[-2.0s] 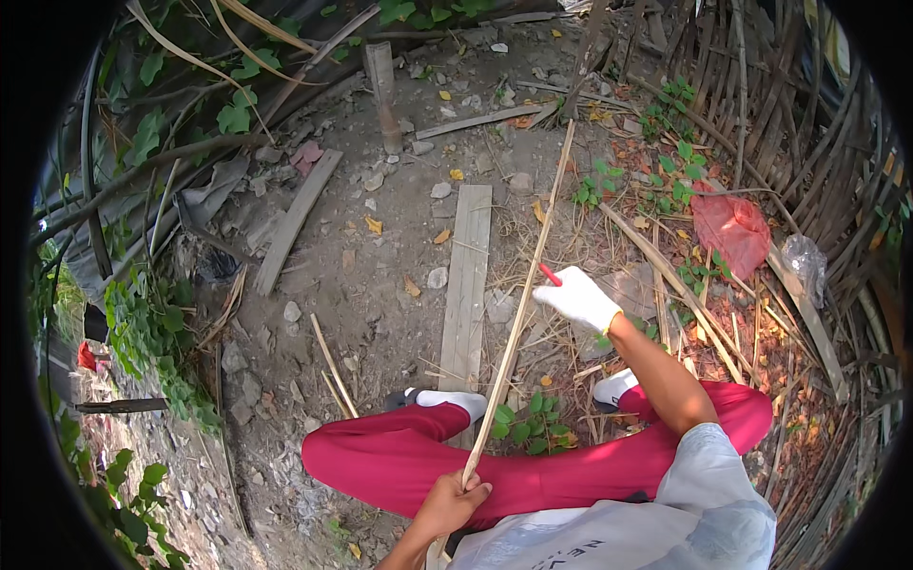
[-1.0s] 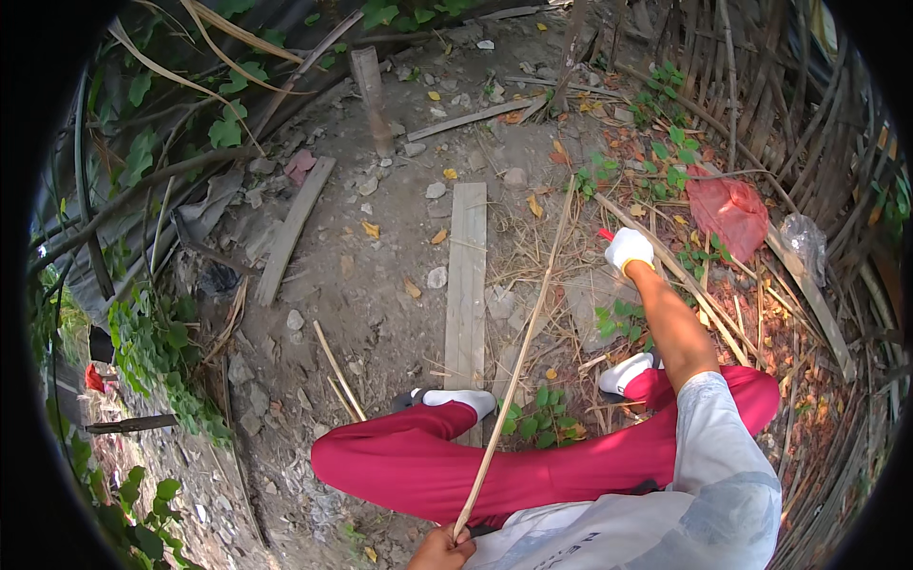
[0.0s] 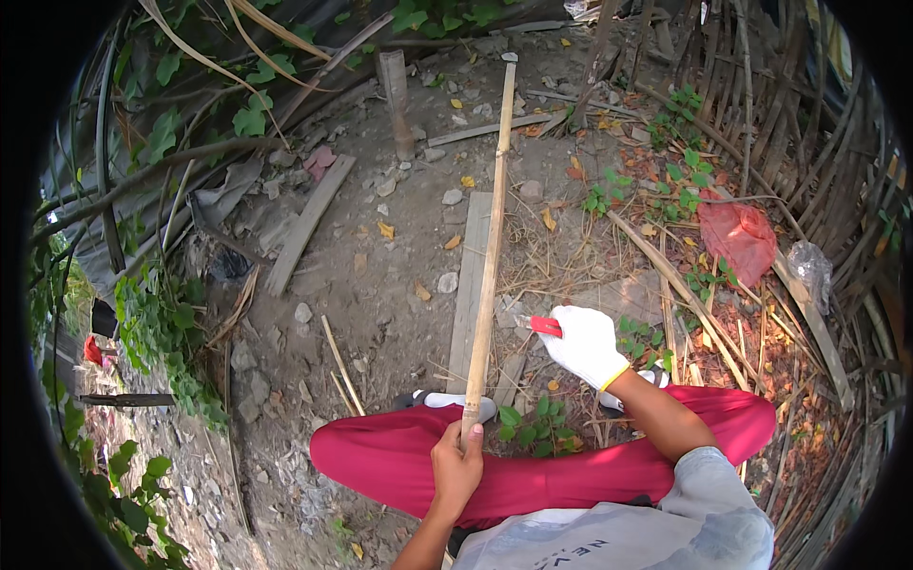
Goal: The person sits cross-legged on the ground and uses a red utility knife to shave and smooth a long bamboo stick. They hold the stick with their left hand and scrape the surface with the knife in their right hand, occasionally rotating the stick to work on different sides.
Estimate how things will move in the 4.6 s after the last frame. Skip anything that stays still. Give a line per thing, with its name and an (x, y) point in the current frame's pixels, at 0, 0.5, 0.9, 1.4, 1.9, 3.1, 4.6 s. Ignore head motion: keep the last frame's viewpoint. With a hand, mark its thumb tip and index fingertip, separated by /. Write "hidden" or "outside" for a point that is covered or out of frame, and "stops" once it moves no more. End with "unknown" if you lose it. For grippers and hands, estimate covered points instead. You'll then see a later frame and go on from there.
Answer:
long bamboo stick: (492, 256) (464, 264) (480, 269) (485, 269) (483, 293) (486, 290) (543, 268)
red utility knife: (546, 326) (587, 280) (574, 277) (503, 373) (496, 378) (518, 386) (545, 347)
left hand: (477, 425)/(474, 423) (463, 432)/(466, 430) (472, 431)/(469, 423) (480, 418)/(478, 421) (481, 423)/(481, 428) (463, 414)/(485, 425) (482, 412)/(492, 432)
right hand: (544, 330)/(559, 327) (591, 248)/(565, 242) (560, 255)/(541, 281) (499, 379)/(516, 380) (510, 380)/(514, 378) (515, 390)/(530, 389) (534, 348)/(545, 356)

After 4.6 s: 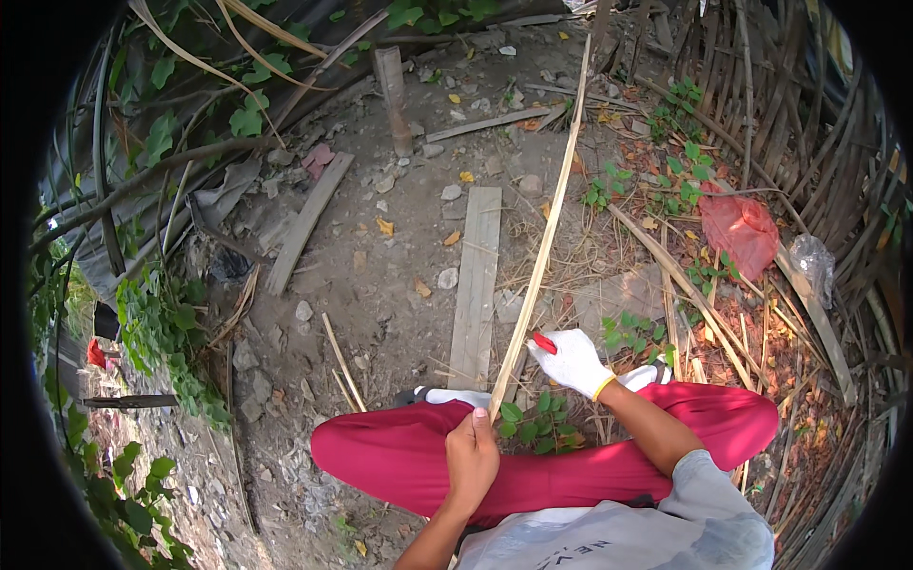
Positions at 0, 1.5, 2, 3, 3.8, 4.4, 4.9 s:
long bamboo stick: (541, 264) (502, 298) (520, 342) (521, 384) (466, 315) (493, 302) (475, 304)
red utility knife: (545, 343) (518, 319) (554, 258) (634, 225) (562, 264) (533, 269) (509, 343)
left hand: (481, 410)/(492, 430) (479, 436)/(486, 452) (467, 500)/(474, 506) (337, 557)/(339, 557) (369, 530)/(364, 521) (413, 480)/(441, 492) (495, 432)/(483, 447)
right hand: (534, 345)/(544, 353) (530, 324)/(538, 322) (563, 262)/(570, 264) (648, 227)/(654, 228) (542, 258)/(538, 275) (495, 270)/(503, 279) (495, 353)/(516, 348)

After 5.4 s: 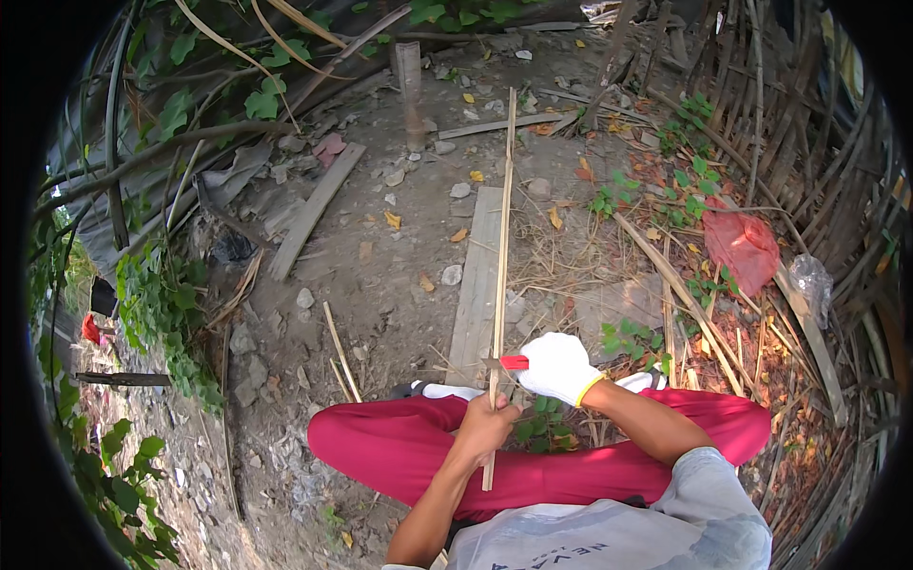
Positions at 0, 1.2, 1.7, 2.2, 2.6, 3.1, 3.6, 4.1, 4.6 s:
long bamboo stick: (501, 292) (527, 331) (496, 340) (491, 288) (510, 297) (530, 347) (481, 330) (483, 301) (531, 342)
red utility knife: (515, 362) (563, 243) (586, 261) (510, 361) (513, 357) (562, 264) (583, 283) (511, 362) (547, 301)
left hand: (520, 407)/(501, 407) (479, 515)/(472, 510) (444, 526)/(441, 522) (503, 420)/(482, 412) (514, 419)/(502, 411) (499, 503)/(484, 498) (457, 480)/(443, 482) (498, 410)/(487, 414) (521, 458)/(515, 455)
right hand: (527, 367)/(533, 369) (572, 257)/(577, 257) (577, 274)/(589, 279) (514, 368)/(529, 372) (528, 358)/(534, 356) (571, 273)/(576, 274) (590, 285)/(595, 283) (512, 367)/(526, 371) (554, 312)/(559, 311)

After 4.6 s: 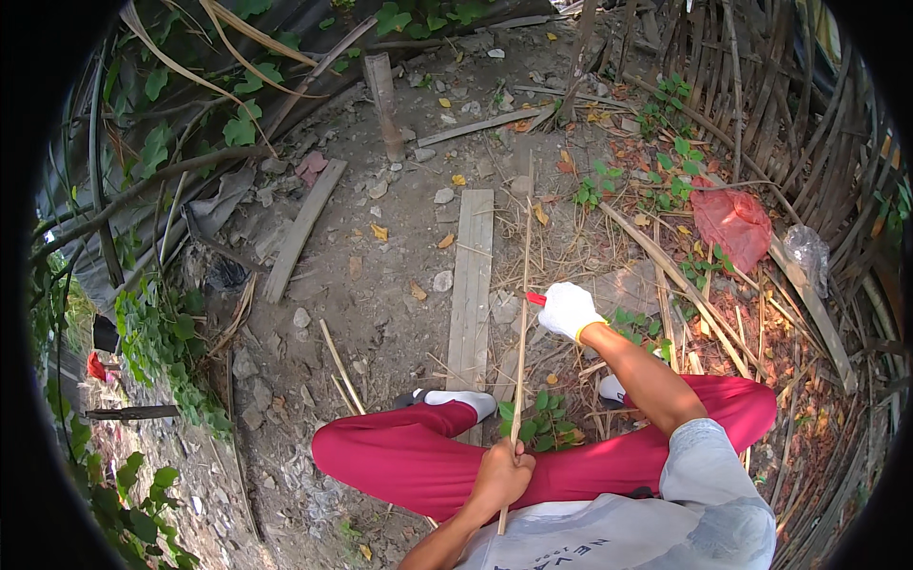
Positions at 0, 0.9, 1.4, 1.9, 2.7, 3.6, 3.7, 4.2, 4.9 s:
long bamboo stick: (522, 342) (482, 348) (470, 317) (478, 313) (528, 356) (473, 308) (472, 306) (502, 309) (502, 302)
red utility knife: (536, 299) (539, 255) (482, 376) (490, 371) (591, 238) (544, 289) (542, 290) (543, 302) (539, 314)
left hand: (523, 459)/(518, 456) (445, 529)/(449, 532) (486, 448)/(464, 444) (500, 432)/(484, 423) (448, 534)/(451, 529) (430, 527)/(408, 513) (429, 529)/(406, 513) (420, 534)/(399, 516) (425, 540)/(414, 540)
right hand: (544, 309)/(550, 308) (521, 277)/(528, 288) (491, 380)/(503, 382) (504, 374)/(510, 372) (589, 251)/(595, 256) (535, 268)/(521, 273) (529, 272)/(513, 279) (512, 296)/(503, 300) (508, 321)/(496, 305)

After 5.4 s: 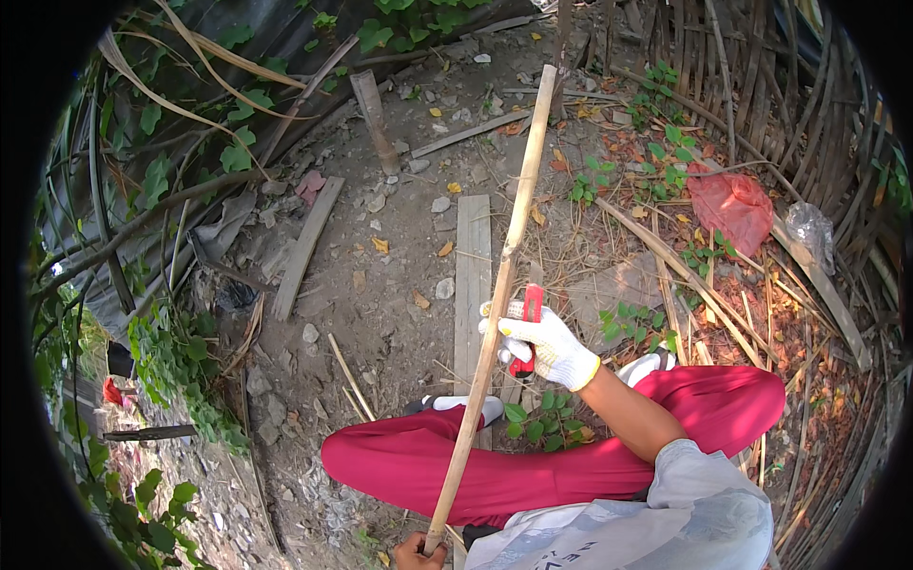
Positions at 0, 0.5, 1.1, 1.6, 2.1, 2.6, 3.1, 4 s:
long bamboo stick: (498, 309) (496, 315) (491, 319) (497, 321) (494, 319) (497, 325) (488, 355) (504, 345)
red utility knife: (531, 316) (532, 318) (529, 323) (523, 326) (524, 325) (526, 333) (519, 349) (552, 314)
left hand: (443, 540)/(434, 544) (441, 540)/(434, 542) (441, 542)/(433, 542) (440, 559)/(438, 555) (439, 558)/(435, 554) (420, 503)/(399, 486) (483, 405)/(471, 405) (512, 365)/(514, 386)
right hand: (504, 324)/(488, 312) (497, 329)/(493, 325) (493, 333)/(493, 324) (491, 339)/(494, 337) (495, 324)/(503, 337) (490, 337)/(504, 349) (485, 354)/(496, 363) (544, 319)/(545, 312)

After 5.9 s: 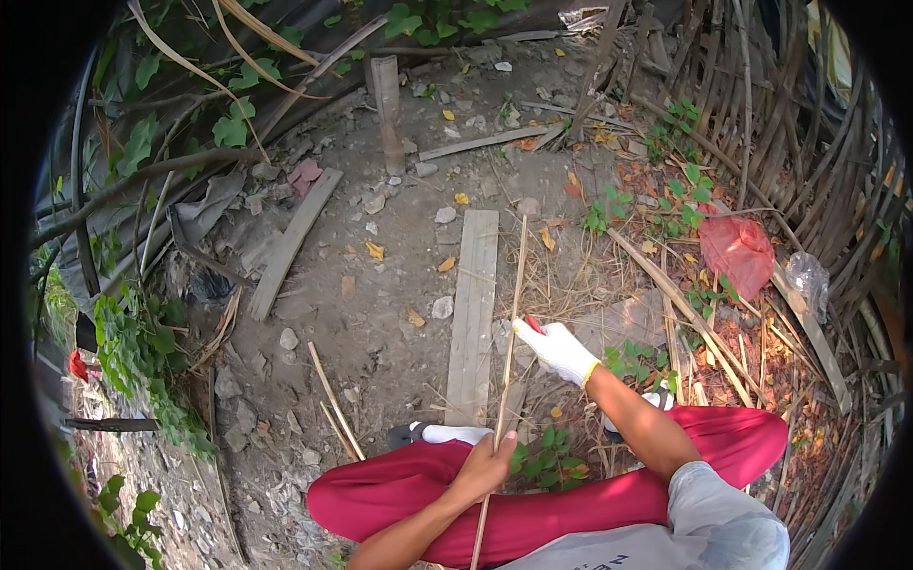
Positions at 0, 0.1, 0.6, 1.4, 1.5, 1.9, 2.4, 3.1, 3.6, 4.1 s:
long bamboo stick: (504, 399) (506, 390) (501, 394) (498, 408) (500, 411) (492, 420) (536, 420) (506, 394) (493, 412) (490, 431)
red utility knife: (535, 326) (530, 332) (526, 339) (517, 388) (519, 390) (505, 361) (587, 265) (531, 362) (517, 397) (508, 417)
left hand: (514, 430)/(508, 451) (512, 428)/(509, 453) (493, 414)/(505, 435) (509, 425)/(507, 448) (521, 440)/(506, 451) (507, 450)/(499, 449) (524, 484)/(511, 486) (491, 416)/(507, 431) (483, 438)/(498, 460) (478, 457)/(494, 478)
right hand: (517, 327)/(541, 358) (509, 323)/(514, 345) (510, 345)/(512, 337) (520, 389)/(532, 388) (524, 392)/(535, 390) (520, 360)/(526, 362) (593, 266)/(595, 268) (526, 368)/(540, 366) (520, 400)/(535, 396) (520, 416)/(528, 412)

